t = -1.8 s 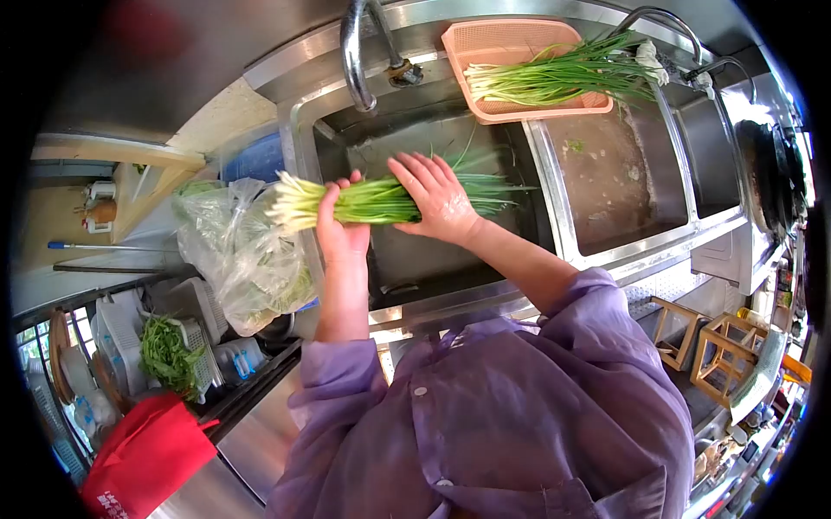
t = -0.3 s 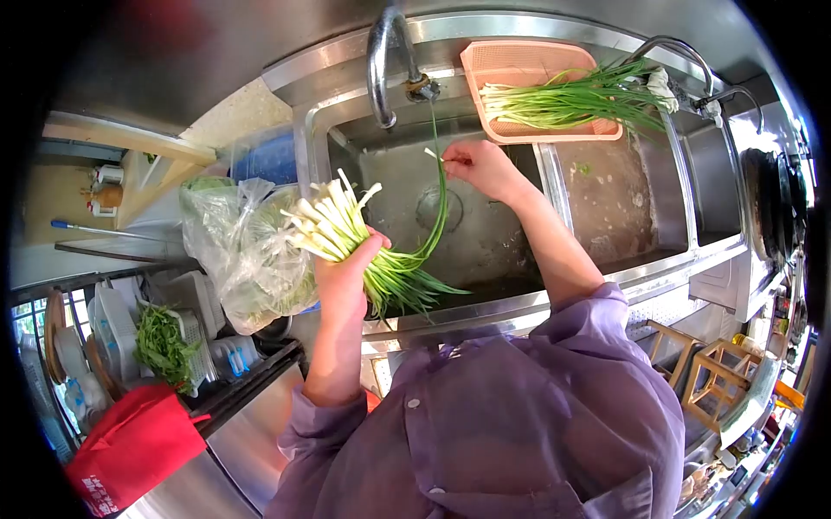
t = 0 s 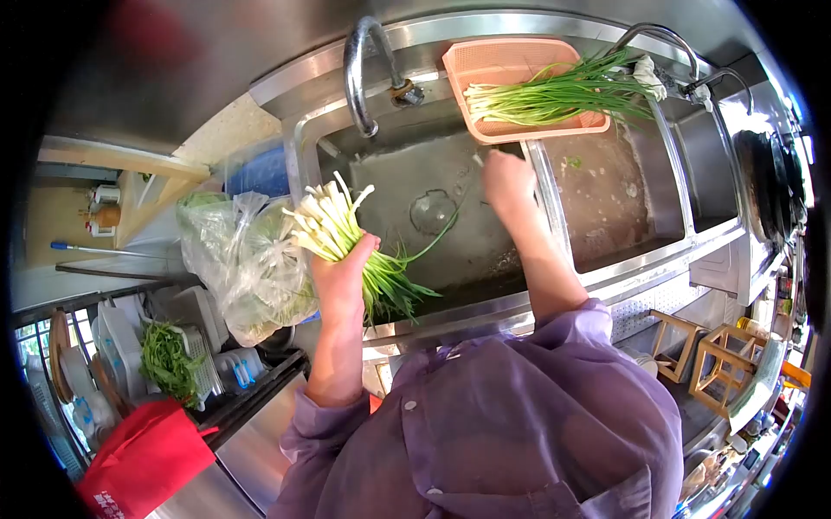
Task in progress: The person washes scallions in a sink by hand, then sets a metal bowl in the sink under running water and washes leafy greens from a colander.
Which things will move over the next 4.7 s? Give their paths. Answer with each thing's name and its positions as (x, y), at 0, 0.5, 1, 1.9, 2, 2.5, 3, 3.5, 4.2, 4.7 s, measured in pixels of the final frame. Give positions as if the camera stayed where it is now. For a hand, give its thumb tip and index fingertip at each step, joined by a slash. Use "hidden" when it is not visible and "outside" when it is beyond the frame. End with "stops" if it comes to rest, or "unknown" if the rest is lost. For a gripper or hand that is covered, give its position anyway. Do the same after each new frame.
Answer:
bunch of scallions: (357, 256) (380, 250) (258, 283) (220, 284) (274, 275) (354, 250) (281, 257) (284, 271) (269, 276) (280, 278)
single scallion stalk: hidden hidden hidden (413, 206) (411, 190) (426, 156) hidden hidden hidden hidden
left hand: (369, 240)/(359, 228) (390, 235)/(371, 209) (230, 268)/(220, 250) (173, 269)/(174, 250) (242, 246)/(244, 232) (351, 220)/(339, 208) (271, 233)/(263, 223) (264, 251)/(262, 241) (259, 267)/(250, 256) (273, 276)/(267, 268)
right hand: (489, 168)/(494, 172) (391, 214)/(389, 211) (475, 210)/(475, 210) (429, 211)/(428, 215) (432, 200)/(428, 202) (445, 165)/(445, 159) (444, 231)/(436, 225) (453, 247)/(454, 242) (439, 218)/(439, 211) (423, 214)/(429, 201)

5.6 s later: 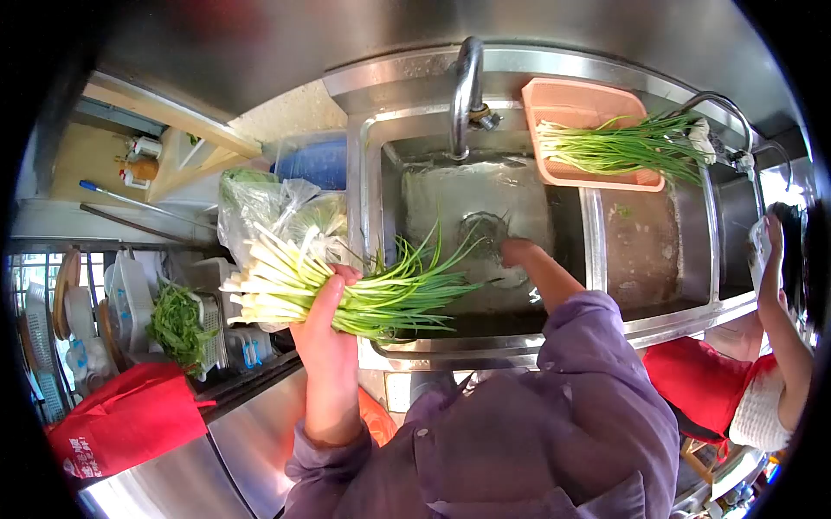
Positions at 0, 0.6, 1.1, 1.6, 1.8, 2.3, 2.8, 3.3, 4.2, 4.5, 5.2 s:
bunch of scallions: (348, 293) (371, 249) (419, 231) (419, 222) (433, 217) (468, 206) (483, 268) (472, 235) (459, 201) (471, 199) (385, 166)
chrome gooseneck faucet: (465, 84) (465, 84) (437, 46) (460, 78) stops
left hand: (336, 281)/(327, 263) (330, 207)/(336, 206) (414, 204)/(419, 201) (414, 196)/(422, 194) unknown
right hand: (507, 260)/(509, 258) (509, 179)/(508, 161) (473, 80)/(473, 79) (483, 127)/(488, 124) (481, 140)/(483, 125) (493, 139)/(494, 118) (430, 193)/(438, 157) (442, 141)/(428, 151) (455, 209)/(448, 195) (460, 202)/(459, 172) (450, 223)/(443, 197)

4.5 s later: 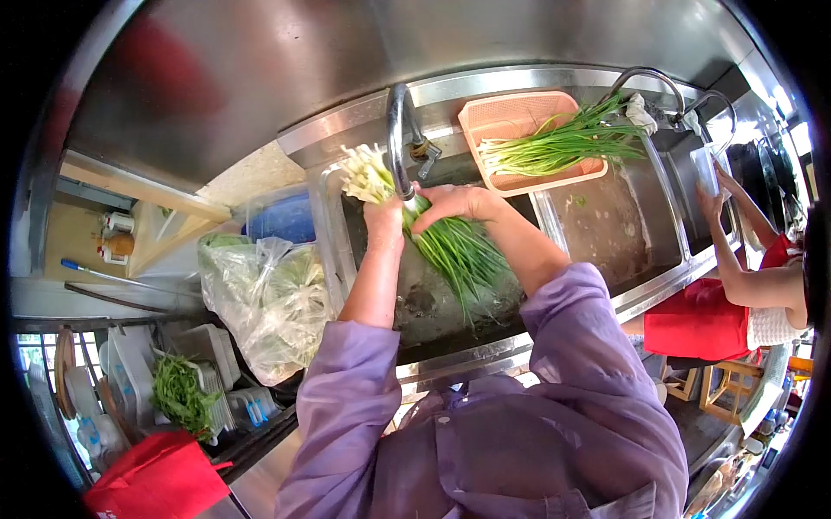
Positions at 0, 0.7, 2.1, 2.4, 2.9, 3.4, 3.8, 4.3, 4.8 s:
bunch of scallions: (428, 227) (347, 213) (411, 222) (396, 218) (377, 219) (443, 254) (447, 247) (368, 225) (322, 262)
chrome gooseneck faucet: (396, 126) (396, 126) (396, 126) (396, 126) (396, 126) (396, 126) (396, 126) (396, 126) (437, 90)
left hand: (413, 187)/(408, 178) (318, 180)/(317, 183) (387, 186)/(375, 178) (373, 181)/(359, 179) (366, 193)/(355, 190) (445, 228)/(427, 214) (455, 227)/(442, 204) (370, 206)/(363, 200) (318, 241)/(311, 235)
right hand: (417, 232)/(414, 205) (414, 253)/(404, 230) (403, 235)/(393, 227) (391, 235)/(377, 214) (469, 258)/(465, 239) (400, 242)/(410, 186) (412, 210)/(410, 200) (425, 175)/(419, 181) (445, 137)/(440, 141)

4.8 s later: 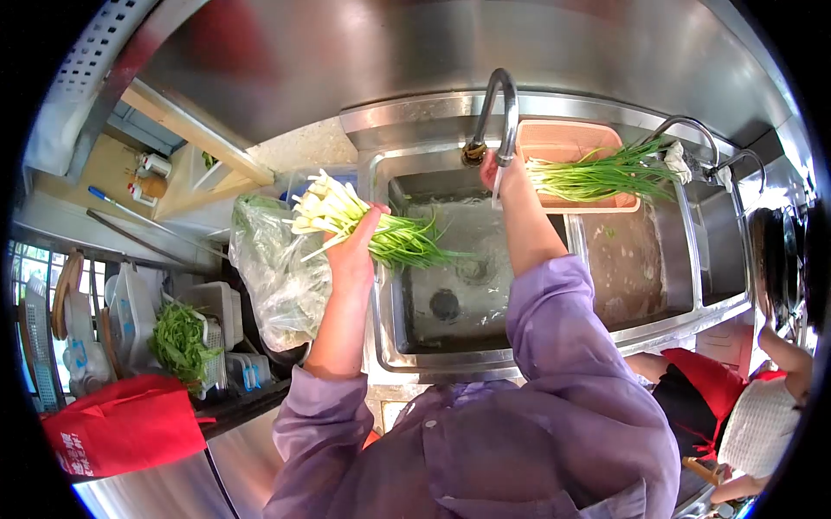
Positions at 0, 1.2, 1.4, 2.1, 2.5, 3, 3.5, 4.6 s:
bunch of scallions: (373, 231) (397, 235) (393, 235) (393, 299) (347, 318) (599, 279) (613, 164) (614, 163)
chrome gooseneck faucet: (506, 101) (483, 106) (477, 130) stops
left hand: (373, 211)/(368, 204) (390, 219)/(385, 213) (384, 216)/(381, 211) (361, 262)/(361, 258) (297, 302)/(302, 295) (557, 259)/(571, 233) (561, 140)/(573, 144) (592, 213)/(591, 205)
right hand: (498, 148)/(493, 150) (489, 144)/(491, 162) (484, 169)/(493, 176) (413, 312)/(445, 272) (425, 319)/(451, 281) (656, 258)/(675, 234) (660, 189)/(658, 167) (587, 179)/(579, 168)

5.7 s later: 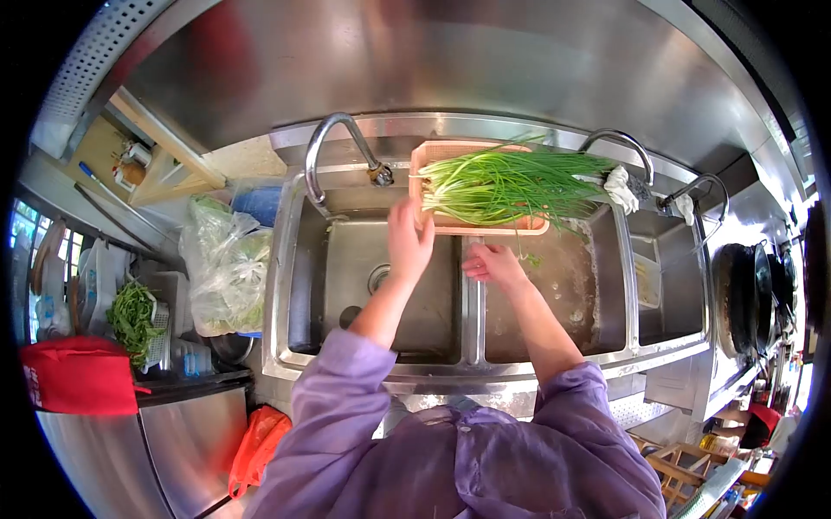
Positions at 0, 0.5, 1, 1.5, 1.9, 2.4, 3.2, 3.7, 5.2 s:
bunch of scallions: (500, 184) (498, 187) (463, 255) (347, 351) (219, 414) (115, 350) (119, 191) (139, 158) (145, 156)
pink plastic basket: (476, 188) (474, 188) (446, 271) (352, 366) (250, 426) (143, 360) (128, 200) (146, 169) hidden
white rectangular colander: hidden hidden hidden (178, 147) (178, 147) (178, 147) (178, 147) (178, 147) (129, 223)
bok choy leaves: hidden hidden hidden (180, 144) (180, 144) (180, 144) (180, 144) (180, 144) (131, 220)
left hand: (427, 221)/(416, 204) (370, 313)/(370, 282) (329, 313)/(327, 300) (316, 405)/(302, 377) (272, 473)/(260, 454) (169, 401)/(163, 389) (136, 215)/(139, 211) (149, 182)/(152, 179) (133, 256)/(140, 255)
right hand: (474, 246)/(470, 254) (502, 220)/(498, 223) (495, 306)/(490, 302) (419, 362)/(412, 356) (290, 401)/(291, 398) (224, 381)/(234, 377) (230, 304)/(235, 304) (212, 326)/(218, 325) (255, 375)/(262, 370)

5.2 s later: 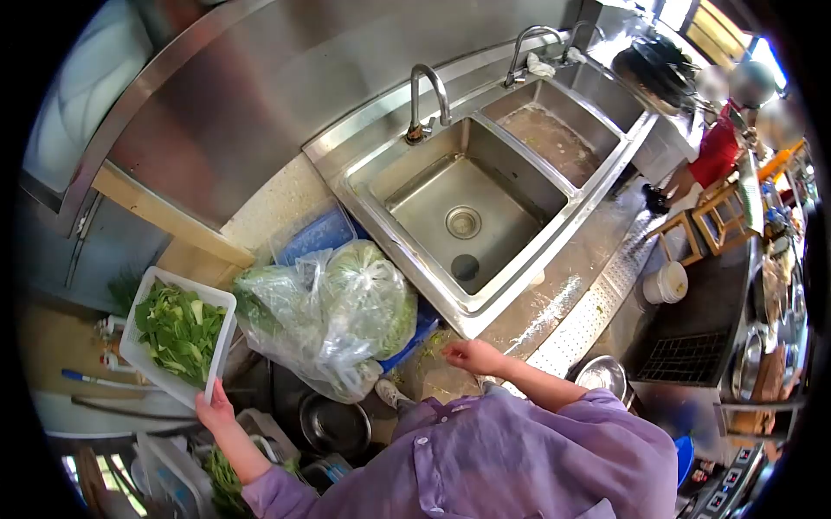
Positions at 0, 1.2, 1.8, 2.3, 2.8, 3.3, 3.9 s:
white rectangular colander: (178, 336) (421, 259) (429, 243) (421, 254) (423, 255) (422, 264) (419, 285)
bok choy leaves: (178, 332) (424, 256) (431, 236) (424, 247) (423, 248) (423, 261) (420, 284)
left hand: (201, 388)/(208, 383) (416, 381)/(405, 374) (461, 358)/(445, 358) (452, 368)/(444, 365) (453, 368)/(443, 366) (444, 368)/(443, 364) (439, 368)/(436, 361)
right hand: (450, 359)/(449, 353) (519, 201)/(522, 196) (500, 190)/(505, 191) (513, 213)/(512, 210) (481, 229)/(472, 226) (465, 218)/(456, 209) (452, 267)/(439, 235)

